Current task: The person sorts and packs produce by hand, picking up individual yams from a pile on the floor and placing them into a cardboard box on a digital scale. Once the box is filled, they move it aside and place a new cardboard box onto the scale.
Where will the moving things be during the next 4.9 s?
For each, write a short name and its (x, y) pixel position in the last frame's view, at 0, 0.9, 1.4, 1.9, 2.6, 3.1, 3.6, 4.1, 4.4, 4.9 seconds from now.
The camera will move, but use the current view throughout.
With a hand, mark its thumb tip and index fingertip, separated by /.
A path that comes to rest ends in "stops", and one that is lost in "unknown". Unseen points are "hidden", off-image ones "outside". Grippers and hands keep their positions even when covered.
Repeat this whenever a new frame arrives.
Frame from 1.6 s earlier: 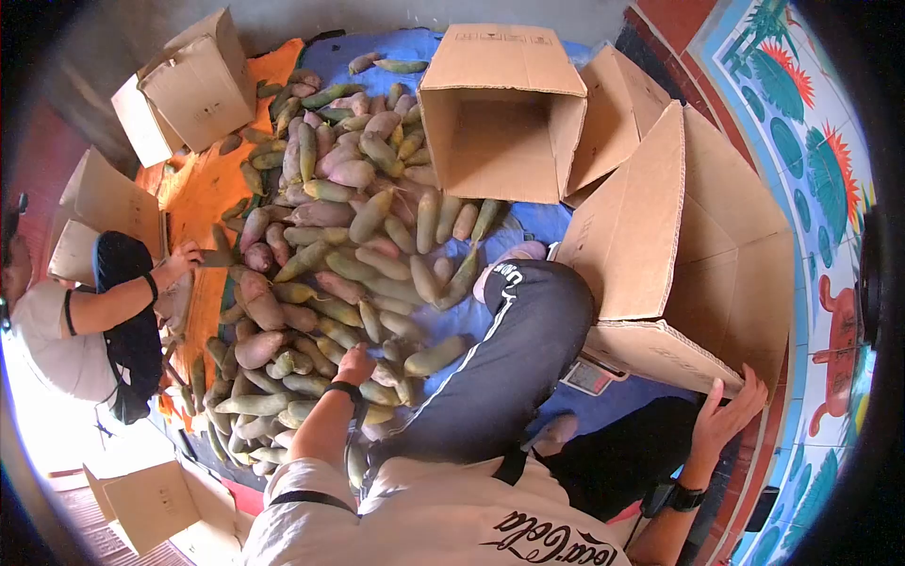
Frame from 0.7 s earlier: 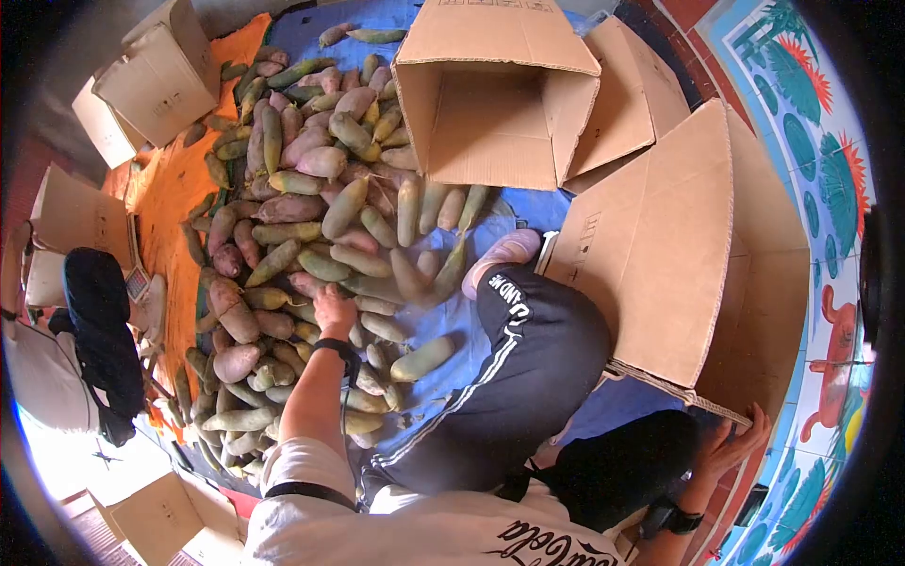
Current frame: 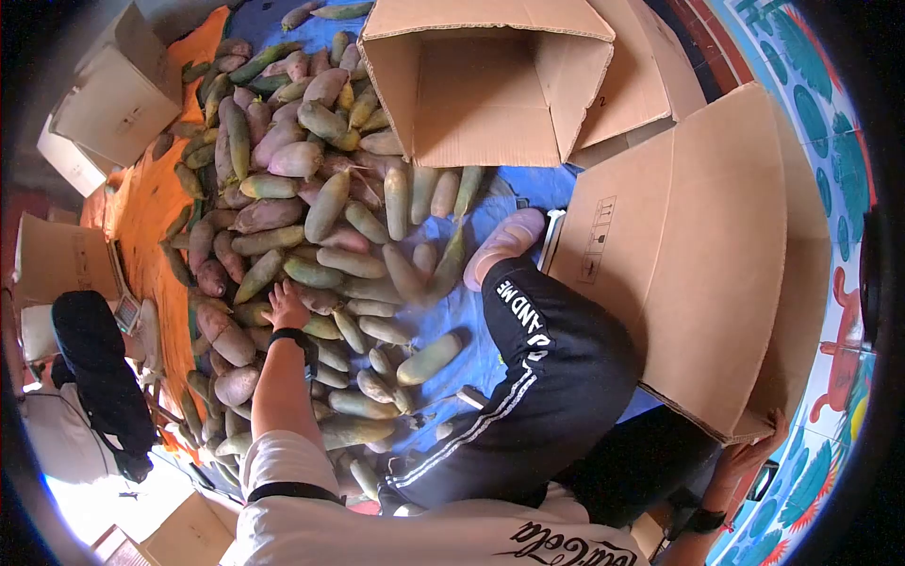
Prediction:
plump purple yam: (317, 299) (320, 309) (344, 333) (443, 315) (773, 410) hidden hidden hidden hidden hidden
left hand: (297, 305)/(285, 281) (313, 307)/(295, 307) (345, 360)/(344, 351) (424, 369)/(415, 324) (747, 440)/(801, 412) (751, 434)/(780, 397) (705, 430)/(713, 310) (671, 394)/(699, 315) (689, 420)/(719, 327) (704, 430)/(721, 337)

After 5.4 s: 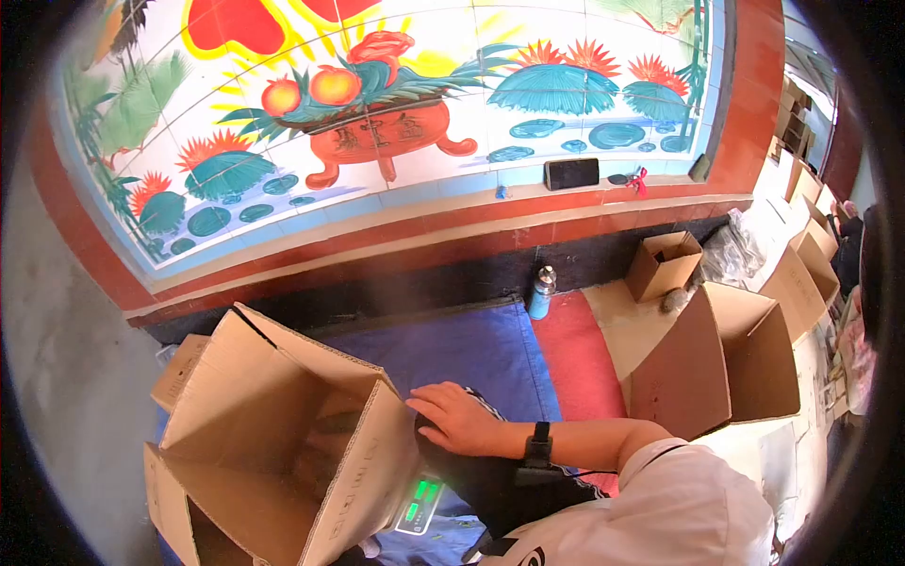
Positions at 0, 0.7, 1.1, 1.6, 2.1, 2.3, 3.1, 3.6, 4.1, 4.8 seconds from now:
left hand: outside/(256, 561) outside/(258, 560) outside/(257, 560) outside/(248, 564) outside outside outside/(253, 564) unknown
right hand: (426, 431)/(413, 402) (426, 431)/(415, 402) (427, 432)/(415, 401) (427, 429)/(416, 399) (448, 390)/(446, 359) (446, 392)/(440, 364) (433, 409)/(427, 384) (433, 411)/(429, 393) (443, 409)/(440, 391) (634, 395)/(637, 389)

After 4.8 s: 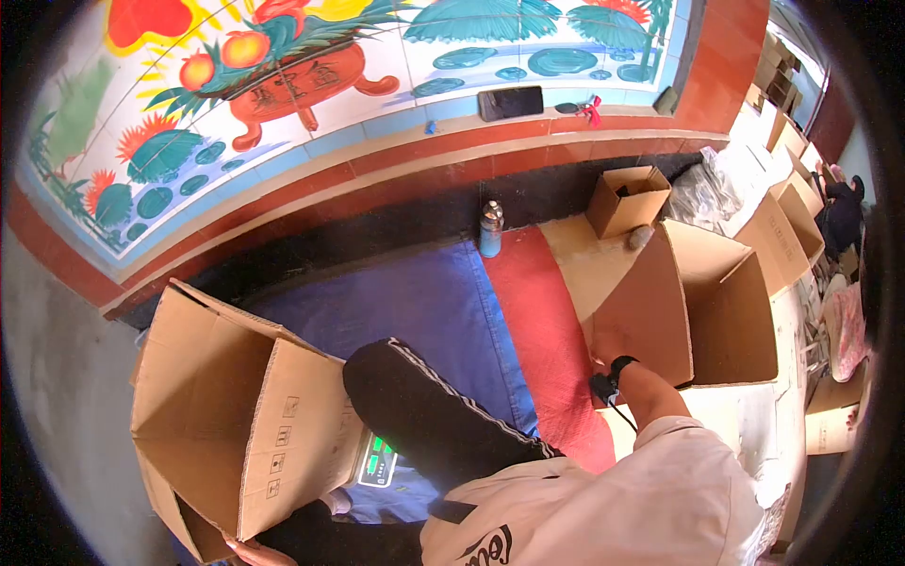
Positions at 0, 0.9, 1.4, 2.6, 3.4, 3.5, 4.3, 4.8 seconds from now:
open cardboard box: (682, 308) (691, 312) (716, 324) (626, 424) stops
left hand: (231, 543)/(223, 521) (225, 539)/(207, 537) (218, 541)/(217, 521) (231, 548)/(222, 518) (233, 541)/(225, 517) (235, 536)/(226, 517) outside (387, 560)/(387, 564)
right hand: (591, 341)/(595, 334) (617, 358)/(616, 349) (638, 338)/(640, 336) (325, 367)/(314, 341) (327, 364)/(313, 341) (326, 365)/(311, 343) (330, 358)/(315, 338) (335, 351)/(323, 327)

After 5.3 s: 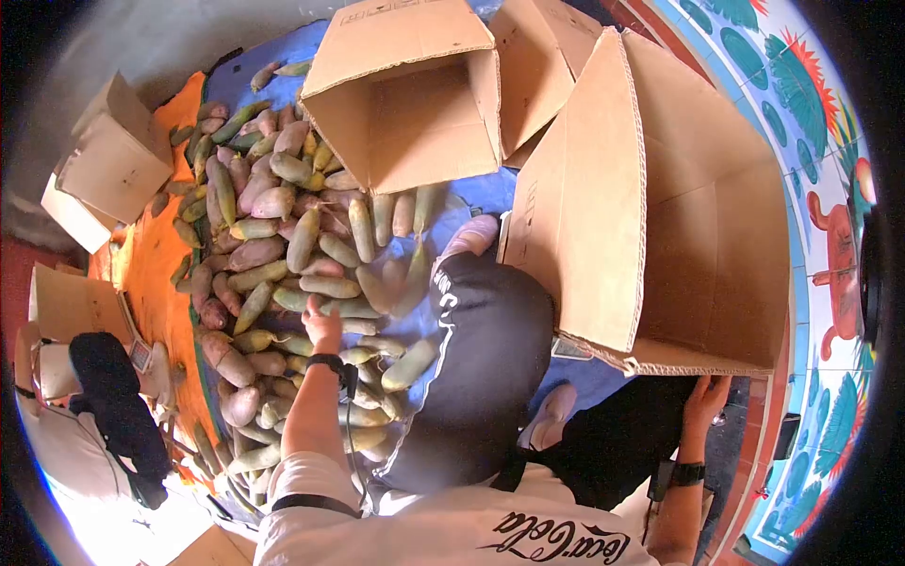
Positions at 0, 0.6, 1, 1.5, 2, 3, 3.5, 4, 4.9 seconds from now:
slender green yam: (294, 299) (290, 301) (333, 332) (366, 245) (770, 298) hidden hidden hidden hidden
left hand: (335, 307)/(307, 292) (307, 291)/(300, 288) (350, 337)/(341, 333) (358, 303)/(343, 265) (694, 345)/(695, 221) unknown
right hand: (709, 370)/(721, 359) (691, 382)/(706, 374) (694, 375)/(713, 365) (703, 365)/(720, 353) stops

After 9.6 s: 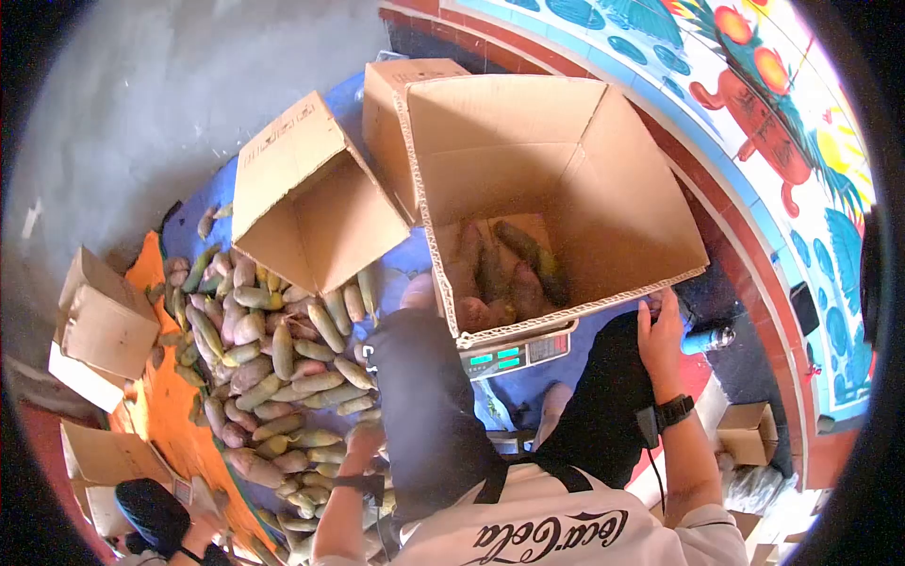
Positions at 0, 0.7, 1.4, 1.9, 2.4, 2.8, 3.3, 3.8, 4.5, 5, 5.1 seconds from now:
thick pale green yam: hidden (371, 291) (564, 303) hidden hidden hidden hidden hidden hidden hidden hidden
large pinkish-brown yam: (254, 467) (254, 467) (254, 467) (254, 467) (254, 467) (254, 467) (254, 467) (254, 465) (305, 456) (321, 400) (307, 382)
left hand: (379, 443)/(378, 433) (379, 380)/(312, 318) (536, 272)/(538, 241) (408, 333)/(394, 302) (362, 471)/(353, 465) (326, 499)/(307, 489) (306, 483)/(286, 480) (275, 466)/(256, 475) (311, 451)/(317, 452) (312, 419)/(329, 401) (297, 414)/(316, 384)
right hand: (645, 306)/(655, 288) (644, 307)/(657, 285) (647, 307)/(659, 283) (649, 305)/(659, 284) (647, 299)/(656, 279) (649, 298)/(658, 278) (653, 294)/(662, 276) (660, 294)/(670, 275) (656, 297)/(667, 279) (646, 303)/(660, 283) (645, 303)/(658, 283)

